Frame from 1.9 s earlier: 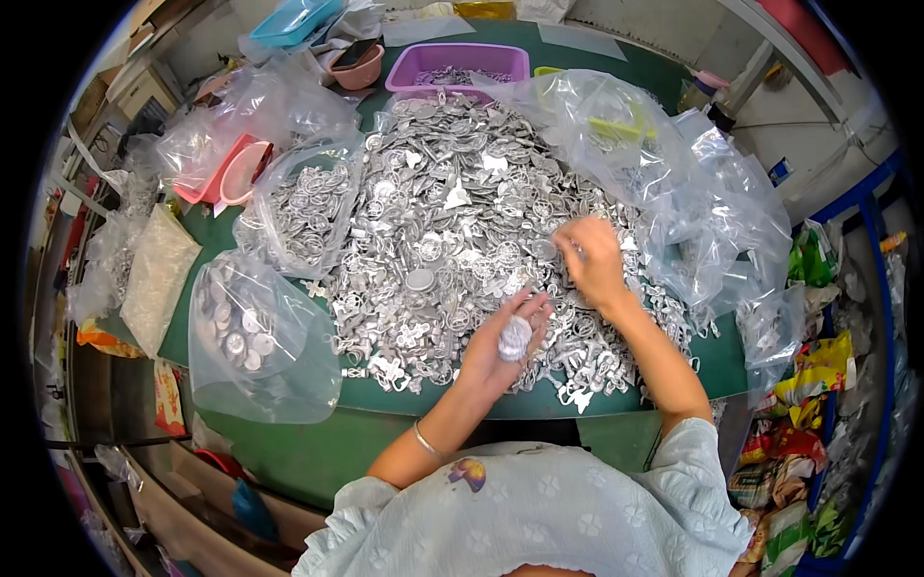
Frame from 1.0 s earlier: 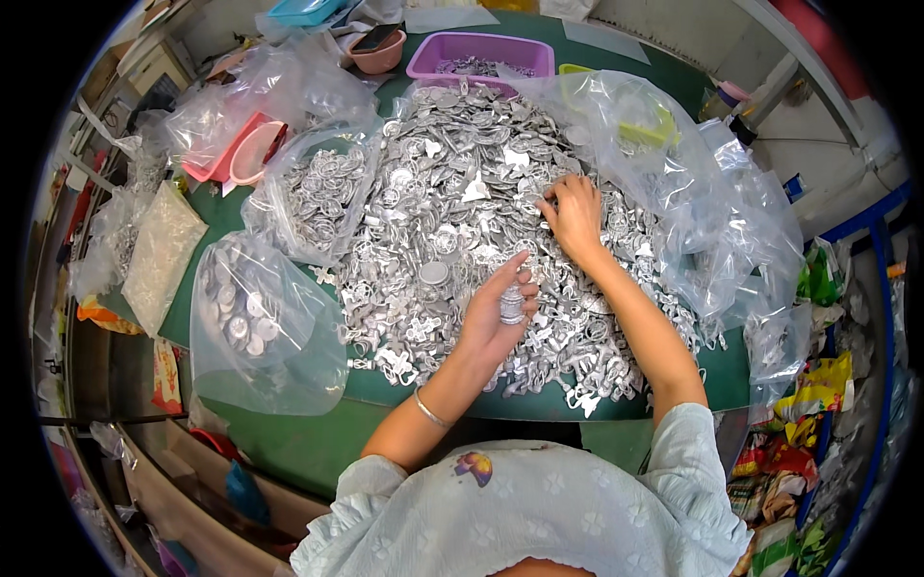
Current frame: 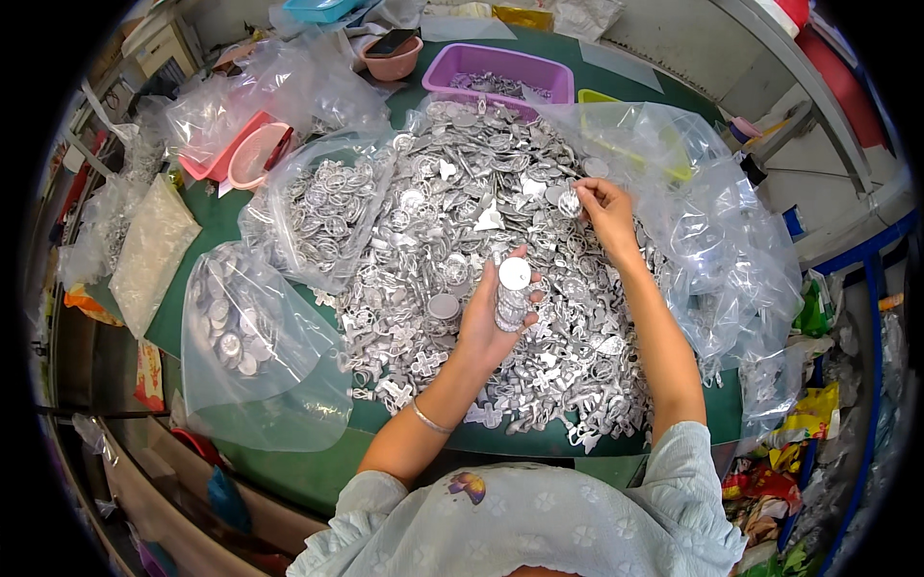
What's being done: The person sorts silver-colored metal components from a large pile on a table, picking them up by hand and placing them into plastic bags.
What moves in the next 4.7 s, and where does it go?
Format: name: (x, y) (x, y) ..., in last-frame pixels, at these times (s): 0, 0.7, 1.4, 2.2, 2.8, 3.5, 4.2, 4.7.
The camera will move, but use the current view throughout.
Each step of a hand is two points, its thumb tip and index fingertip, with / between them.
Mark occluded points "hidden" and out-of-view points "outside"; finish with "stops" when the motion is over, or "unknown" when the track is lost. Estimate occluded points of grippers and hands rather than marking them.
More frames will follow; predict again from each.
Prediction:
stack of round silver discs: (511, 296) (507, 301) (502, 301) (494, 289) (478, 282) (482, 284) stops
left hand: (501, 263)/(522, 247) (497, 264)/(519, 257) (505, 267)/(517, 250) (493, 257)/(493, 239) (467, 250)/(466, 234) (458, 252)/(481, 243) (469, 253)/(482, 240) (483, 256)/(486, 236)
right hand: (577, 192)/(573, 191) (565, 201)/(570, 197) (542, 258)/(556, 239) (521, 213)/(531, 207) (486, 259)/(485, 250) (496, 123)/(494, 120) (543, 187)/(535, 181) (692, 194)/(692, 179)

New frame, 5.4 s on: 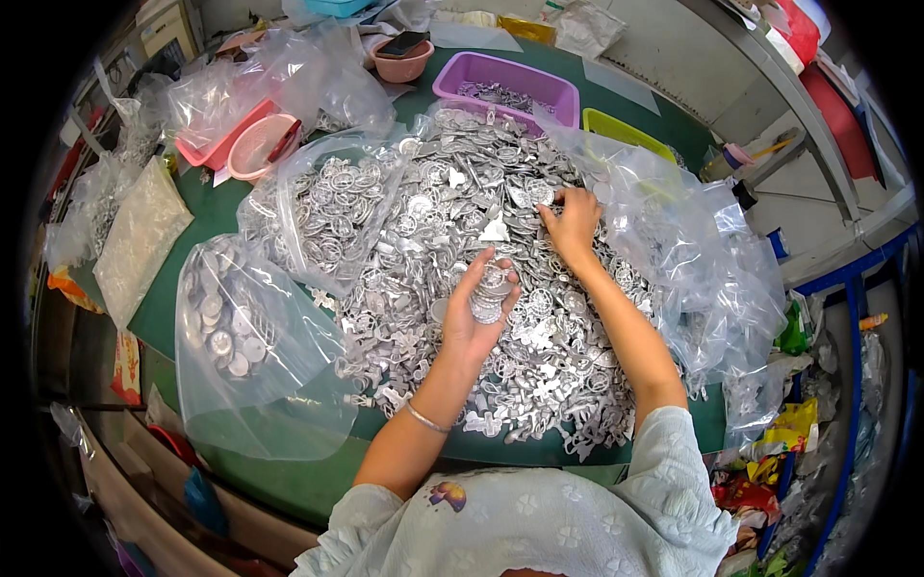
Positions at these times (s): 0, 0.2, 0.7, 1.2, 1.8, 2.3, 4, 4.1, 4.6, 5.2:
stack of round silver discs: (489, 291) (490, 293) (512, 295) (504, 303) (515, 324) (550, 437) (574, 462) (573, 462) (574, 477) (559, 474)
left hand: (482, 265)/(490, 248) (482, 264)/(491, 248) (496, 266)/(516, 256) (483, 266)/(522, 252) (507, 282)/(525, 278) (553, 407)/(556, 406) (589, 436)/(591, 439) (588, 436)/(590, 439) (586, 452)/(586, 453) (571, 448)/(578, 447)
right hand: (542, 207)/(555, 200) (541, 200)/(551, 195) (545, 272)/(537, 260) (645, 294)/(647, 283) (631, 315)/(631, 306) (651, 417)/(661, 405) (676, 386)/(667, 378) (674, 387)/(666, 376) (669, 425)/(664, 403) (664, 398)/(674, 385)

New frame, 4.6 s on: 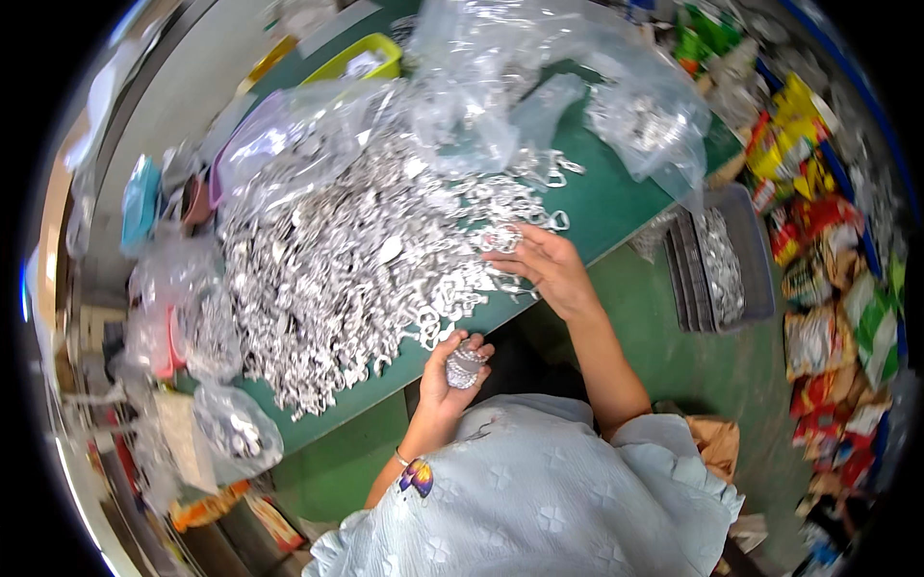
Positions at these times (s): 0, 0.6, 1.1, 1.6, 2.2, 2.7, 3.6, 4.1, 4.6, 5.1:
stack of round silver discs: (463, 366) (448, 372) (361, 412) (276, 438) hidden hidden hidden hidden hidden hidden
clear plastic bag of silver discs: (235, 430) (235, 430) (235, 430) (235, 430) (234, 433) (212, 439) (219, 431) stops
plain round silver disc: (282, 325) (282, 325) (282, 325) (282, 325) (282, 325) (282, 325) hidden hidden (315, 343) (350, 400)
left hand: (454, 336)/(461, 336) (434, 344)/(450, 336) (336, 398)/(342, 385) (255, 445)/(255, 437) (194, 457)/(197, 427) (174, 438)/(172, 408) (323, 389)/(294, 380) (355, 367)/(314, 371) (332, 386)/(329, 368) (343, 390)/(354, 367)
right hand: (519, 244)/(503, 226) (505, 220)/(502, 200) (451, 286)/(442, 278) (442, 291)/(437, 288) (410, 306)/(403, 302) (263, 459)/(239, 466) (303, 346)/(289, 328) (321, 299)/(309, 291) (327, 340)/(327, 330) (346, 308)/(330, 295)

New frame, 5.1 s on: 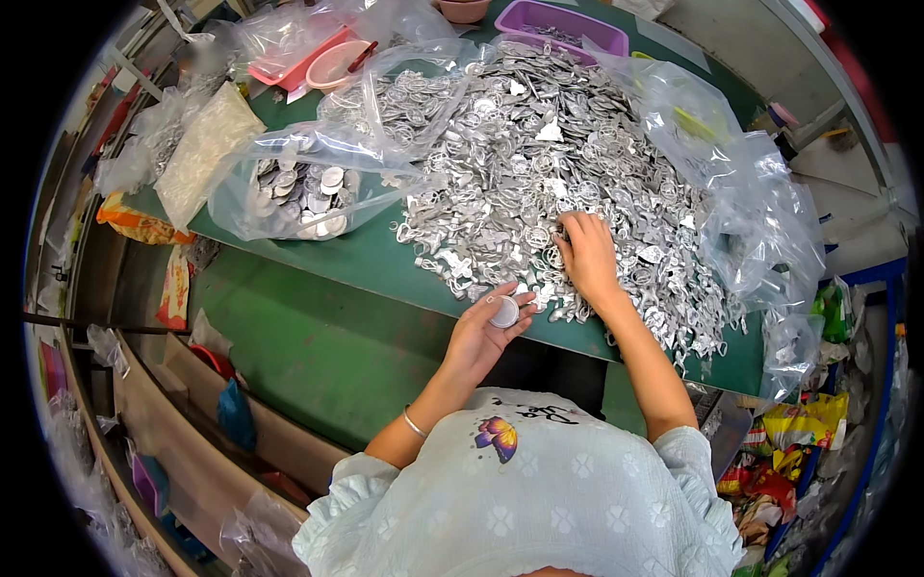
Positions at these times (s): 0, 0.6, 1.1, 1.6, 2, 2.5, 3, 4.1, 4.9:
plain round silver disc: (502, 312) (499, 322) (498, 321) (495, 324) (499, 328) (498, 330) (494, 329) stops
handful of silver metal rings: hidden hidden (610, 224) (596, 240) (586, 241) (575, 241) (584, 220) (548, 185) (573, 190)
left hand: (498, 295)/(517, 286) (488, 299)/(510, 300) (488, 300)/(508, 301) (484, 302)/(505, 302) (489, 305)/(510, 307) (488, 307)/(510, 308) (485, 306)/(506, 307) stops
right hand: (559, 238)/(563, 217) (560, 211)/(577, 198) (583, 222)/(588, 219) (590, 230)/(589, 227) (549, 263)/(571, 250) (556, 227)/(554, 231) (571, 202)/(569, 202) (533, 186)/(546, 180) (571, 165)/(562, 162)

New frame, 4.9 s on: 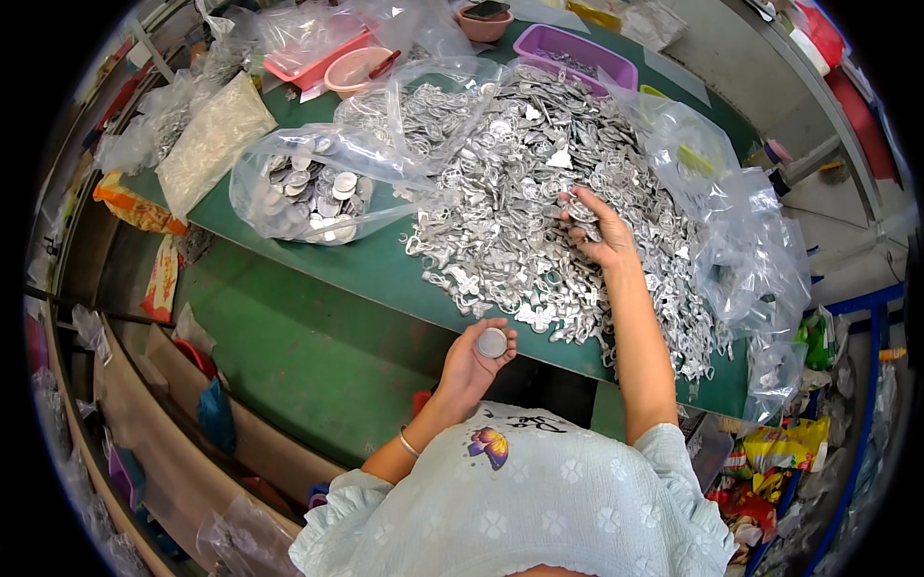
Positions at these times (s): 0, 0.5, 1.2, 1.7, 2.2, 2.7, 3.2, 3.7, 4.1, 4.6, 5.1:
handful of silver metal rings: (580, 216) (570, 215) (557, 214) (448, 111) hidden hidden hidden hidden hidden hidden hidden
shiny round silver disc: hidden hidden hidden hidden hidden hidden (523, 205) (541, 201) (547, 206) (554, 212) hidden
right hand: (580, 193)/(572, 189) (533, 222)/(543, 199) (555, 187)/(542, 183) (478, 83)/(472, 91) (532, 236)/(535, 208) (538, 229)/(536, 214) (555, 179)/(542, 182) (538, 195)/(544, 200) (512, 232)/(522, 215) (544, 214)/(539, 196) (389, 185)/(391, 195)

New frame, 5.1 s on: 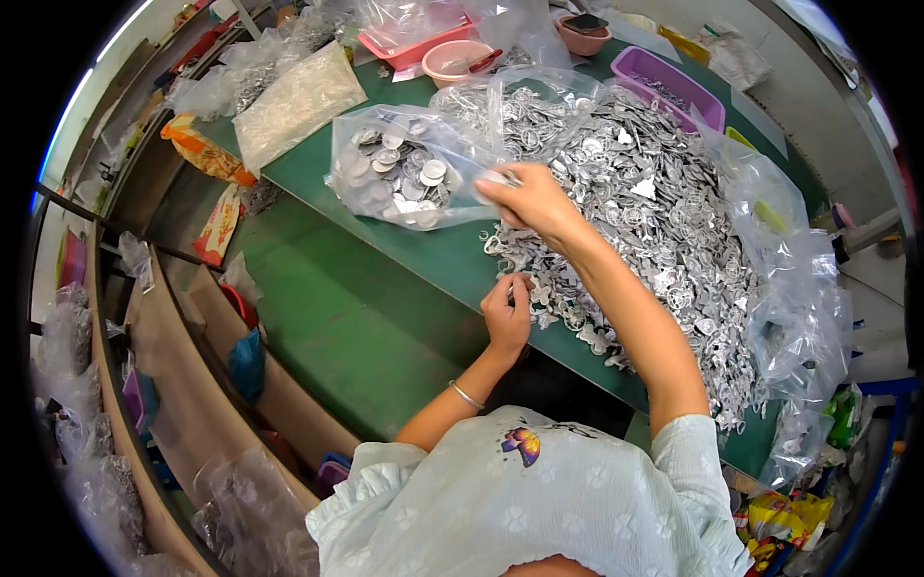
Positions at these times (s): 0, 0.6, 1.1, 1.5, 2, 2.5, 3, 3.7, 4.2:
handful of silver openwork pendants: hidden hidden (623, 230) (617, 228) (608, 226) (627, 229) (644, 233) (611, 215) hidden
right hand: (483, 183)/(480, 193) (610, 234)/(616, 224) (630, 222)/(623, 222) (581, 247)/(584, 236) (619, 221)/(616, 223) (585, 221)/(590, 214) (644, 211)/(639, 202) (613, 224)/(618, 211) (640, 221)/(647, 206)

